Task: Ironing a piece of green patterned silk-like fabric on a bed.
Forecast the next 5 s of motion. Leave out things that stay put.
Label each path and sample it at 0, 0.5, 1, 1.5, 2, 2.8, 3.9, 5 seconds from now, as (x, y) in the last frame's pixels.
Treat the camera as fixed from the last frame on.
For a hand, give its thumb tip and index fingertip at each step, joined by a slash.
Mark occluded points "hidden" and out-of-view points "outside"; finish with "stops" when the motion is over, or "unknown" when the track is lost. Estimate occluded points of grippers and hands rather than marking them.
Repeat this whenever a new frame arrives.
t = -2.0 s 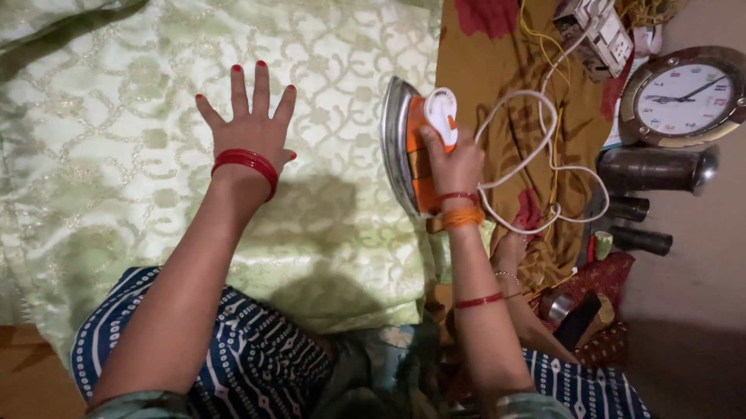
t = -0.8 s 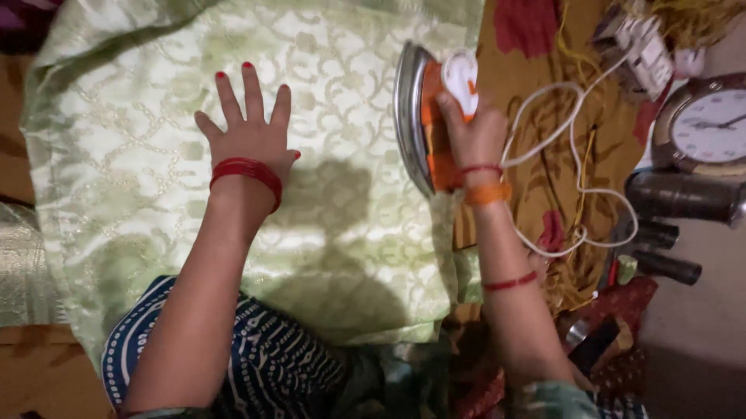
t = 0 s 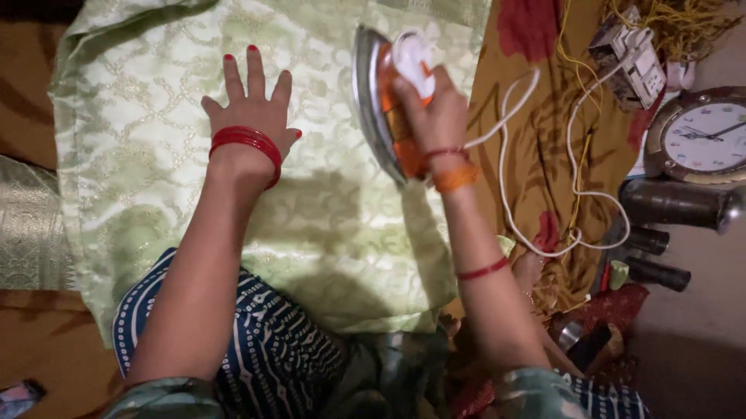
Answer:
orange and white electric iron: (394, 105) (382, 51) (354, 113) (330, 57) (291, 130) (262, 143) (345, 181) (425, 169)
left hand: (298, 133)/(284, 73) (302, 125)/(285, 70) (275, 113)/(265, 72) (259, 113)/(260, 73) (182, 73)/(181, 17) (175, 64)/(176, 5) (279, 121)/(253, 72) (318, 166)/(303, 119)
right hand: (397, 81)/(423, 80) (385, 1)/(419, 4) (356, 98)/(386, 94) (328, 27)/(364, 26) (284, 123)/(313, 106) (247, 146)/(275, 120) (346, 176)/(367, 168) (435, 152)/(451, 160)

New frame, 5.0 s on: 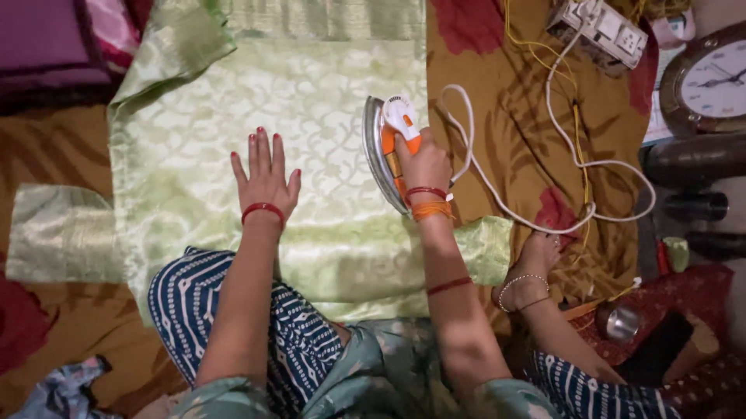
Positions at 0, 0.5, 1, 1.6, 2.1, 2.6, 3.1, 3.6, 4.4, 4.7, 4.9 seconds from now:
orange and white electric iron: (394, 154) (401, 93) (410, 139) (421, 93) (407, 153) (399, 114) (421, 53) (383, 117) (366, 68) (342, 134) (324, 110)
left hand: (298, 173)/(275, 134) (297, 169)/(273, 133) (297, 168)/(275, 134) (299, 169)/(279, 136) (303, 164)/(283, 128) (308, 165)/(293, 113) (310, 155)/(293, 99) (305, 157)/(291, 107) (296, 145)/(279, 99) (281, 145)/(260, 99) (285, 143)/(264, 97)
right hand: (397, 135)/(419, 140) (407, 73)/(424, 84) (414, 122)/(435, 127) (429, 68)/(448, 71) (410, 137)/(427, 137) (410, 100)/(437, 96) (438, 13)/(455, 27) (389, 104)/(412, 99) (366, 46)/(395, 30) (344, 125)/(369, 117) (328, 98)/(352, 89)

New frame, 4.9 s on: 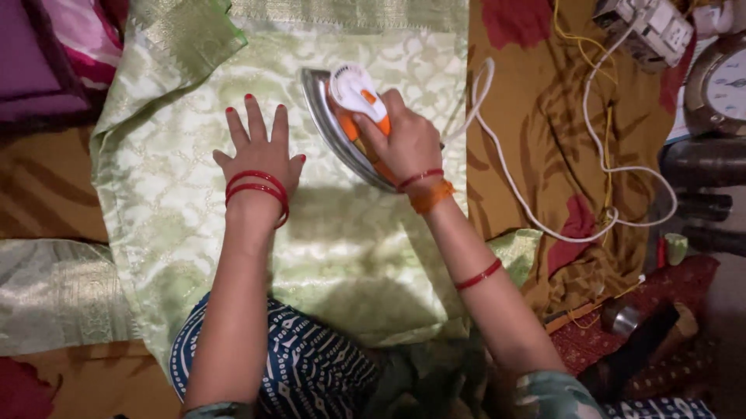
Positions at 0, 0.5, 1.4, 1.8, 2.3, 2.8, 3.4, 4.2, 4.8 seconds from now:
orange and white electric iron: (351, 128) (342, 109) (352, 118) (421, 191) (435, 104) (437, 160) (457, 112) (454, 118) (444, 192)
left hand: (301, 159)/(278, 106) (264, 155)/(273, 107) (290, 135)/(286, 101) (297, 146)/(283, 104) (307, 154)/(290, 101) (319, 167)/(296, 107) (323, 163)/(306, 104) (327, 163)/(309, 105) (318, 167)/(301, 112)
right hand: (357, 116)/(382, 106) (344, 92)/(373, 78) (357, 103)/(386, 96) (430, 187)/(452, 184) (445, 84)/(472, 81) (448, 146)/(471, 144) (467, 89)/(490, 87) (466, 98)/(490, 98) (454, 190)/(475, 178)

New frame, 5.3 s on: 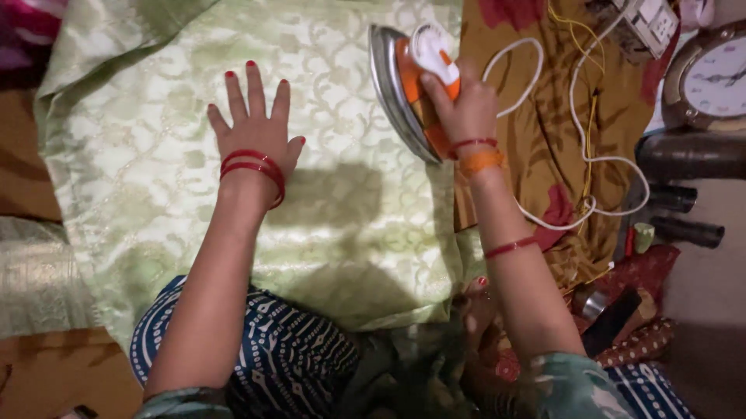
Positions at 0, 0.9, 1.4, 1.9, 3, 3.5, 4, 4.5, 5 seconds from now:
orange and white electric iron: (414, 92) (345, 148) (309, 159) (283, 164) (339, 107) (377, 168) (393, 123) (412, 146) (441, 123)
left hand: (299, 140)/(281, 81) (254, 139)/(259, 72) (212, 114)/(189, 46) (212, 111)/(185, 40) (282, 131)/(261, 71) (312, 141)/(286, 82) (324, 150)/(301, 90) (313, 149)/(292, 90) (315, 152)/(293, 90)
right hand: (424, 78)/(451, 72) (366, 146)/(391, 130) (330, 156)/(353, 130) (309, 169)/(321, 134) (350, 89)/(385, 85) (387, 142)/(413, 139) (404, 107)/(429, 104) (422, 121)/(448, 109) (451, 108)/(480, 106)

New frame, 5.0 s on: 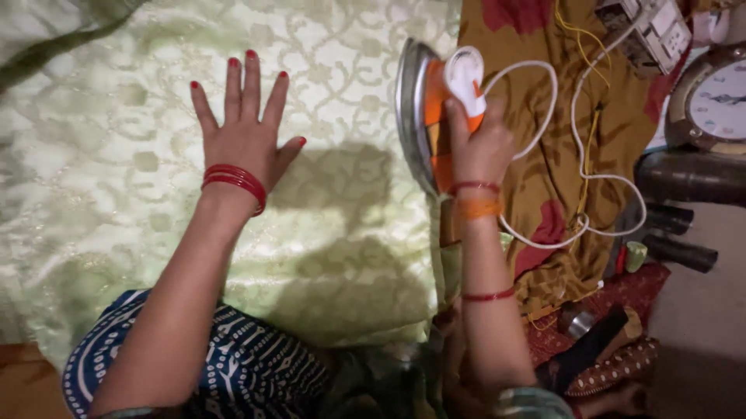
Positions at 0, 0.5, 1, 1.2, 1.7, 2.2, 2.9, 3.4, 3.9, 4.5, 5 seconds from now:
orange and white electric iron: (437, 115) (449, 44) (464, 40) (463, 88) (552, 90) (587, 98) (582, 152) stops
green patterned silk fabric: (227, 163) (227, 163) (227, 163) (227, 163) (227, 163) (227, 163) (227, 163) (272, 194) (288, 208) (305, 188) (316, 206)
left hand: (302, 141)/(281, 73) (304, 138)/(285, 72) (302, 134)/(283, 69) (301, 134)/(283, 68) (303, 137)/(285, 70) (304, 137)/(286, 71) (287, 141)/(266, 73) (81, 136)/outside outside (83, 227)/(59, 215) (101, 123)/(70, 93)
right hand: (449, 102)/(479, 103) (474, 12)/(506, 8) (489, 23)/outside (483, 76)/(513, 64) (575, 99)/(593, 89) (566, 123)/(590, 114) (487, 188)/(482, 185) (433, 154)/(439, 159) (476, 201)/(465, 198) (432, 246)/(447, 241) (450, 213)/(455, 212)

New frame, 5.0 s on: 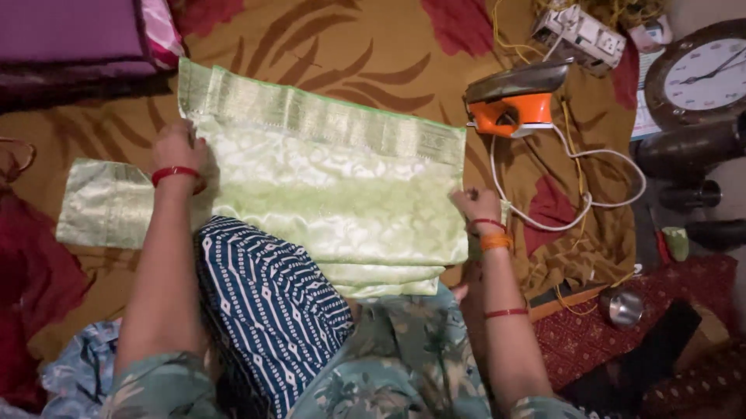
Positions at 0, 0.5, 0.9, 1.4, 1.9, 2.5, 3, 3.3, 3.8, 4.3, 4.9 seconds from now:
orange and white electric iron: (515, 99) (515, 99) (515, 99) (515, 99) (515, 99) (515, 99) (508, 100) (469, 69) (196, 114) (174, 74) (148, 108)
green patterned silk fabric: (326, 180) (321, 187) (324, 181) (326, 180) (319, 186) (332, 189) (337, 194) (343, 198) (317, 199) (305, 203) (319, 196)
left hand: (202, 140)/(189, 125) (219, 176)/(191, 174) (224, 171)/(211, 161) (200, 161)/(190, 150) (195, 153)/(184, 146) (201, 147)/(189, 139) (212, 138)/(200, 134) (210, 139)/(197, 131) (179, 129)/(174, 120) (180, 144)/(164, 135) (191, 160)/(177, 165)
right hand: (453, 194)/(462, 197) (440, 162)/(445, 161) (437, 160)/(442, 158) (439, 166)/(448, 160) (436, 166)/(446, 164) (449, 181)/(462, 176) (509, 140)/(528, 134) (505, 83)/(518, 72) (289, 139)/(309, 125) (205, 68)/(232, 54) (193, 131)/(214, 107)

